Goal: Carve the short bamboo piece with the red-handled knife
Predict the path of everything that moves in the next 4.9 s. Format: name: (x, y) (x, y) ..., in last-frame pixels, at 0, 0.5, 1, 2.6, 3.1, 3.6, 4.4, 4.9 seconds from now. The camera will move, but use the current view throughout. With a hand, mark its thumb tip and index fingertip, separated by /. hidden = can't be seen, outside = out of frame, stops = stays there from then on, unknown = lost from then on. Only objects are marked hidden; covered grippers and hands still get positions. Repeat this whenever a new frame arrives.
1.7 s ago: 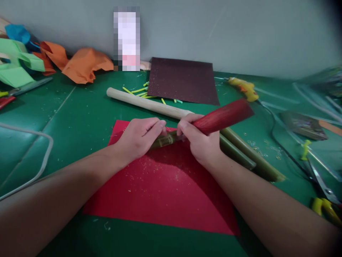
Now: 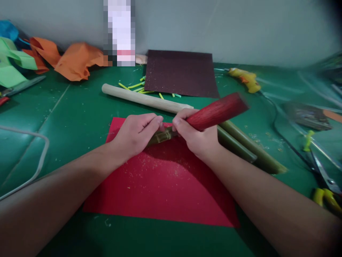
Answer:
red-handled carving knife: (209, 116) (210, 115) (210, 115) (207, 122) (185, 128) (144, 107) (142, 106) (149, 122)
short green bamboo piece with carved marks: (160, 136) (160, 137) (161, 136) (162, 136) (161, 137) (160, 138) (159, 143) (166, 145)
left hand: (162, 117)/(160, 132) (163, 118)/(161, 132) (163, 118)/(161, 133) (181, 133)/(180, 121) (191, 138)/(188, 122) (148, 106)/(149, 107) (146, 105)/(148, 105) (164, 126)/(166, 110)
right hand: (174, 119)/(177, 128) (174, 119)/(177, 128) (174, 119)/(177, 128) (167, 124)/(171, 131) unknown

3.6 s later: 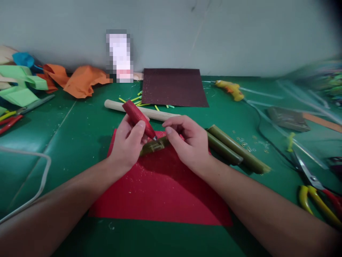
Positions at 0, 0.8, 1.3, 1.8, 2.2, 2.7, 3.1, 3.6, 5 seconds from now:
red-handled carving knife: (141, 121) (140, 120) (146, 133) (146, 136) (143, 135) (136, 138) (144, 132) (143, 138) (164, 125)
short green bamboo piece with carved marks: (156, 146) (156, 150) (163, 152) (166, 153) (167, 153) (166, 154) (171, 157) (174, 161) (177, 163)
left hand: (144, 120)/(146, 120) (142, 120)/(145, 118) (159, 136)/(159, 122) (171, 131)/(165, 130) (165, 132)/(162, 142) (161, 139)/(160, 149) (170, 141)/(166, 149) (173, 145)/(169, 155) (177, 139)/(170, 151)
right hand: (168, 128)/(164, 127) (173, 152)/(168, 143) (175, 157)/(172, 148) (175, 157)/(170, 147) (173, 158)/(170, 148) (172, 160)/(168, 151) (170, 162)/(168, 153) (170, 166)/(172, 161) (172, 165)/(167, 159)

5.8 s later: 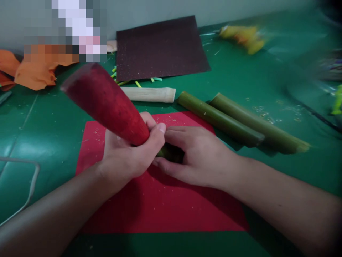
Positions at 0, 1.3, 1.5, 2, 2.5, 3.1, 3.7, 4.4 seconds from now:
red-handled carving knife: (113, 111) (105, 117) (113, 110) (111, 111) (103, 116) (103, 117) (102, 113) (111, 110)
left hand: (159, 125)/(157, 142) (160, 129)/(156, 145) (161, 131)/(154, 149) (162, 131)/(156, 147) (160, 129)/(156, 146) (160, 129)/(157, 145) (163, 127)/(158, 145) (162, 131)/(155, 148)

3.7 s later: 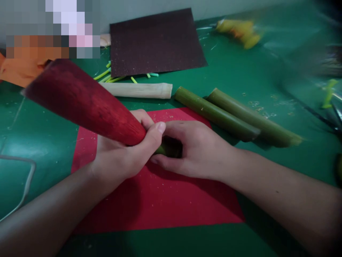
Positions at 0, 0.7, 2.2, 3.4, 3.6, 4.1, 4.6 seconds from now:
red-handled carving knife: (95, 110) (104, 106) (111, 112) (77, 104) (101, 104) (83, 102) (108, 108)
left hand: (160, 123)/(155, 142) (159, 128)/(152, 145) (160, 132)/(152, 151) (160, 118)/(151, 138) (163, 125)/(153, 144) (163, 118)/(152, 138) (165, 129)/(157, 147)
right hand: (155, 155)/(156, 145) (155, 155)/(156, 146) (157, 152)/(160, 146) (154, 153)/(157, 147) (155, 151)/(163, 150) (155, 153)/(156, 146) (155, 151)/(161, 149)

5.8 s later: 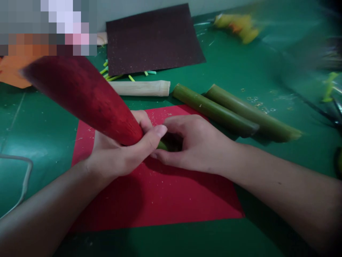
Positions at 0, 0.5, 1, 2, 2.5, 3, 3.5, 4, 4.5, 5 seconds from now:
red-handled carving knife: (92, 101) (71, 112) (99, 101) (98, 102) (83, 102) (81, 111) (91, 104) (82, 106) (81, 115) (95, 104)
short green bamboo piece with carved marks: (164, 144) (157, 143) (166, 145) (163, 145) (160, 144) (158, 145) (163, 145) (160, 145) (159, 146) (164, 146)
left hand: (162, 123)/(151, 143) (161, 118)/(153, 135) (162, 126)/(154, 144) (162, 124)/(154, 142) (161, 122)/(152, 141) (161, 120)/(154, 136) (160, 126)/(153, 144) (162, 121)/(153, 141) (164, 122)/(155, 138) (163, 124)/(154, 142)
right hand: (153, 150)/(161, 147) (153, 151)/(158, 146) (152, 150)/(164, 147) (152, 151)/(160, 145) (152, 152)/(158, 144) (152, 153)/(156, 142) (151, 151)/(160, 143) (153, 151)/(158, 142) (153, 151)/(158, 142) (152, 152)/(161, 143)

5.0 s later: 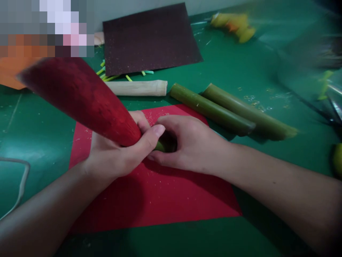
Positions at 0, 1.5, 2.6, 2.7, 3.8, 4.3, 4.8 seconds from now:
red-handled carving knife: (91, 104) (86, 111) (82, 107) (82, 104) (87, 103) (91, 105) (94, 104)
left hand: (160, 124)/(151, 142) (161, 122)/(153, 138) (162, 116)/(152, 131) (162, 115)/(151, 132) (164, 120)/(150, 140) (163, 122)/(152, 138) (164, 123)/(152, 142)
right hand: (150, 152)/(158, 143) (150, 151)/(156, 141) (151, 152)/(152, 139) (151, 152)/(153, 139) (150, 151)/(156, 140) (150, 151)/(157, 141) (150, 151)/(158, 141)

